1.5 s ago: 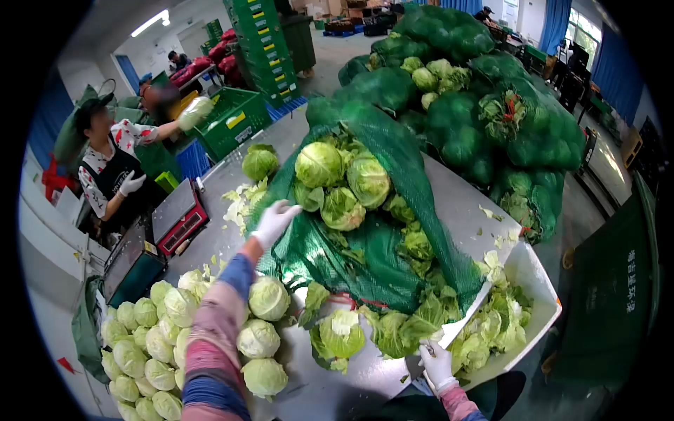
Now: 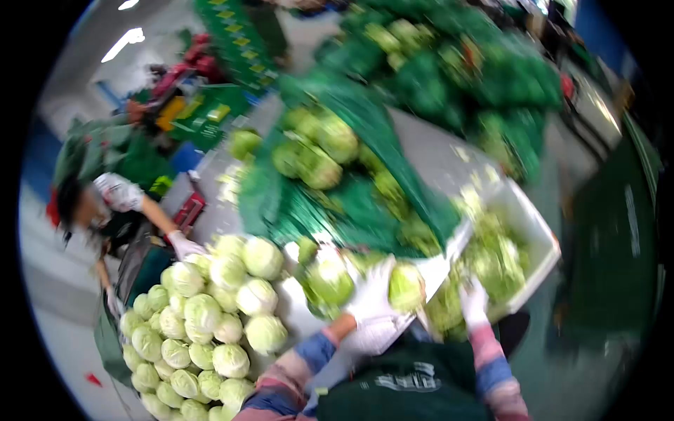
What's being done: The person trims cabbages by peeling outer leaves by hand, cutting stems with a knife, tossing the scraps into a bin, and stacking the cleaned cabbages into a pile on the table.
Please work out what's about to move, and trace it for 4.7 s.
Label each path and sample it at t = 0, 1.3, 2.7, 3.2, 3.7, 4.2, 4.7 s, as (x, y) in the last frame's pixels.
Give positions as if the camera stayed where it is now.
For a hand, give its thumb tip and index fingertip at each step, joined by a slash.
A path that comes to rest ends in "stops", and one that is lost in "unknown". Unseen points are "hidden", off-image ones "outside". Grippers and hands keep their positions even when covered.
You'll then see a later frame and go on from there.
knife: (463, 280) (433, 296) hidden (411, 279) (437, 278) stops
pale cabbage: (405, 287) (417, 284) (384, 305) (388, 310) (374, 310) (385, 310) (376, 314)
left hand: (407, 302)/(389, 248) (424, 299)/(402, 256) (388, 308)/(365, 297) (381, 317)/(367, 297) (382, 318)/(354, 301) (395, 330)/(365, 297) (380, 337)/(359, 297)
right hand: (458, 274)/(460, 265) (435, 295)/(439, 294) (401, 309)/(405, 289) (409, 288)/(414, 285) (427, 284)/(437, 271) (395, 304)/(402, 285) (426, 286)/(441, 276)

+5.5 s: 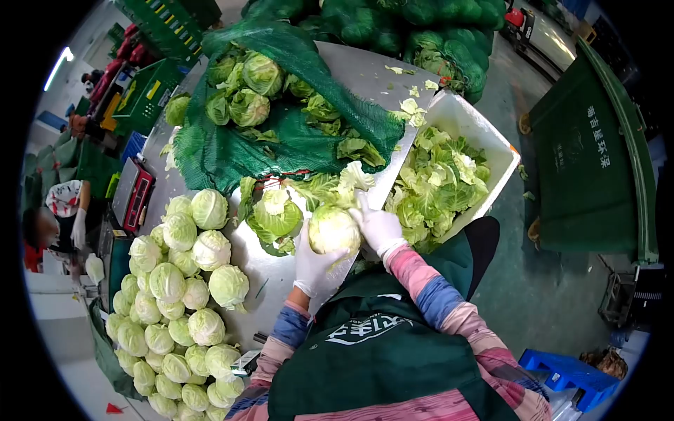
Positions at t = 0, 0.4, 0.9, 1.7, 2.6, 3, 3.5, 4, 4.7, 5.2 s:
knife: (338, 217) (346, 211) (358, 200) (378, 202) (355, 206) (355, 199) (339, 205) (317, 213) (354, 192) (338, 205)
pale cabbage: (333, 230) (332, 238) (339, 224) (340, 209) (333, 224) (328, 232) (310, 238) (322, 218) (341, 210) (340, 205)
left hand: (345, 253)/(306, 221) (342, 261)/(307, 223) (343, 239)/(315, 201) (345, 215)/(313, 197) (336, 249)/(311, 211) (332, 260)/(307, 222) (312, 248)/(292, 220) (293, 218)/(317, 206) (356, 231)/(319, 192) (354, 222)/(326, 187)
right hand: (354, 213)/(364, 198) (335, 215)/(346, 207) (355, 211)/(358, 195) (373, 206)/(384, 199) (348, 220)/(361, 198) (355, 221)/(361, 208) (362, 220)/(365, 208) (338, 233)/(340, 199) (355, 205)/(358, 190) (351, 219)/(357, 188)

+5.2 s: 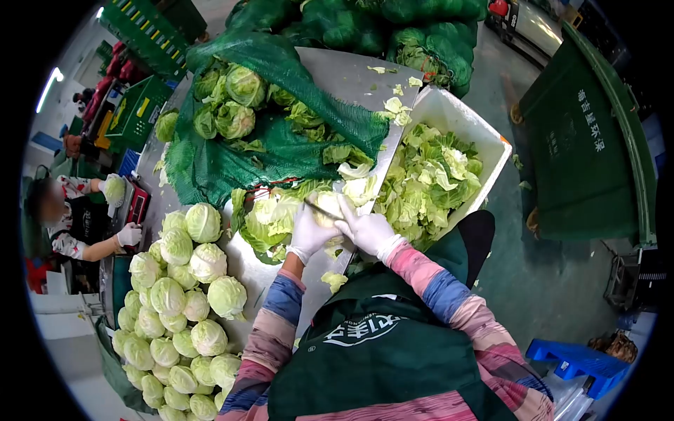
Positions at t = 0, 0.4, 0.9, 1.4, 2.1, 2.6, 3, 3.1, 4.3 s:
knife: (324, 212) (384, 176) (314, 221) (313, 200) (314, 200) (312, 240) (346, 203) (315, 237) (322, 242)
pale cabbage: (327, 210) (323, 223) (318, 226) (313, 233) (323, 252) (318, 253) (319, 249) (316, 250) (288, 231)
left hand: (342, 227)/(313, 194) (333, 245)/(304, 210) (333, 247)/(304, 213) (330, 251)/(299, 223) (337, 273)/(300, 240) (336, 271)/(299, 241) (334, 270)/(296, 241) (335, 269)/(297, 241) (271, 245)/(300, 226)
right hand: (338, 224)/(343, 193) (382, 181)/(385, 175) (330, 232)/(331, 207) (314, 230)/(331, 208) (320, 225)/(330, 212) (332, 247)/(332, 225) (353, 226)/(355, 214) (331, 247)/(336, 224) (336, 253)/(338, 231)

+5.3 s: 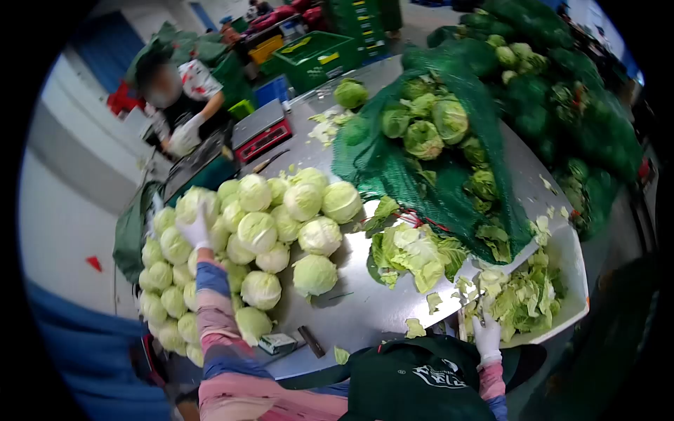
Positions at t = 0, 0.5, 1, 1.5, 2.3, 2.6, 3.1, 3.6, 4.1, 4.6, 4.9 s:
knife: (480, 307) (461, 294) (439, 288) (456, 295) (446, 296) (448, 293) (454, 270) (523, 276) (479, 264) (522, 287) (485, 292)
pale cabbage: (197, 206) (203, 206) (277, 272) (273, 218) (274, 227) stops
leafy green cabbage: (481, 185) (481, 185) (481, 185) (481, 185) (481, 185) (481, 185) (481, 185) (479, 177) (461, 272) (473, 271) (476, 268)
pale green trimmed cabbage: (314, 275) (314, 275) (314, 275) (314, 275) (312, 275) (277, 256) (284, 259) stops
left hand: (200, 204)/(178, 212) (216, 208)/(199, 192) (287, 273)/(253, 263) (285, 215)/(259, 206) (348, 293)/(357, 271) (309, 270)/(320, 255) (447, 182)/(442, 167) (490, 180)/(475, 169) (469, 264)/(452, 253) (472, 293)/(471, 251) (477, 287)/(471, 244)
right hand: (474, 318)/(479, 314) (456, 313)/(460, 310) (440, 305)/(443, 301) (449, 311)/(453, 308) (442, 311)/(448, 306) (447, 310)/(454, 302) (458, 285)/(466, 270) (513, 287)/(519, 283) (466, 291)/(485, 268) (508, 295)/(524, 290) (482, 296)/(483, 296)

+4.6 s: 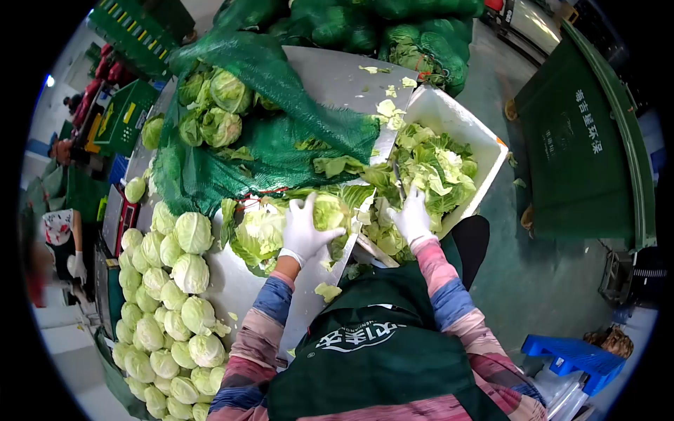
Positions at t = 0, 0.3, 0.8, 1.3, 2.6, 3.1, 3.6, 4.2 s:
knife: (399, 185) (360, 218) (356, 211) (327, 221) (338, 219) (318, 213) (355, 196) (314, 223)
leafy green cabbage: (326, 213) (329, 205) (333, 209) (304, 241) (308, 240) (311, 247) stops
left hand: (342, 233)/(311, 196) (344, 222)/(311, 187) (353, 231)/(323, 193) (318, 249)/(288, 231) (319, 262)/(285, 230) (318, 271)/(289, 237) (318, 256)/(281, 242) (325, 264)/(280, 235)
right hand: (388, 204)/(404, 187) (358, 225)/(363, 223) (363, 223)/(367, 222) (326, 239)/(328, 216) (340, 226)/(348, 207) (326, 227)/(330, 217) (349, 216)/(357, 204) (313, 232)/(325, 223)

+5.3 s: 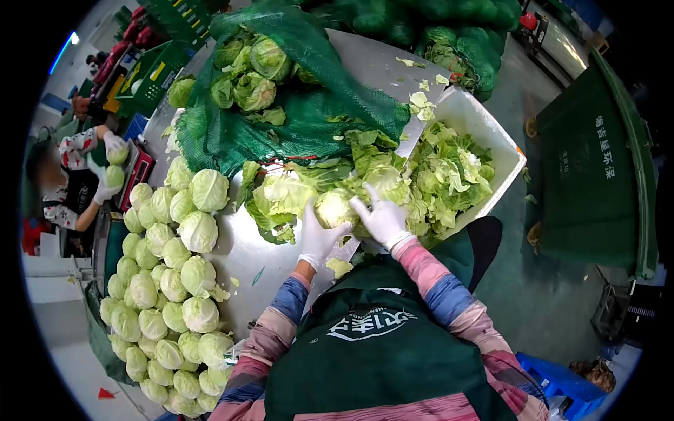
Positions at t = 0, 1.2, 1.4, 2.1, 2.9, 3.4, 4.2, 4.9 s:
knife: hidden (386, 173) (380, 175) (354, 189) (396, 181) (305, 221) (374, 175) (389, 208)
leafy green cabbage: (335, 209) (336, 218) (342, 212) (353, 214) (312, 214) (318, 201) (316, 207) (159, 252)
left hand: (348, 226)/(313, 198) (342, 231)/(314, 204) (351, 230)/(322, 198) (359, 232)/(330, 196) (310, 222)/(307, 208) (291, 213)/(323, 202) (286, 207)/(320, 192) (156, 262)/(169, 236)
right hand: (356, 204)/(371, 185) (384, 186)/(403, 175) (363, 197)/(376, 177) (354, 198)/(363, 189) (387, 192)/(404, 168) (342, 221)/(335, 192) (350, 206)/(353, 199) (378, 216)/(383, 203)

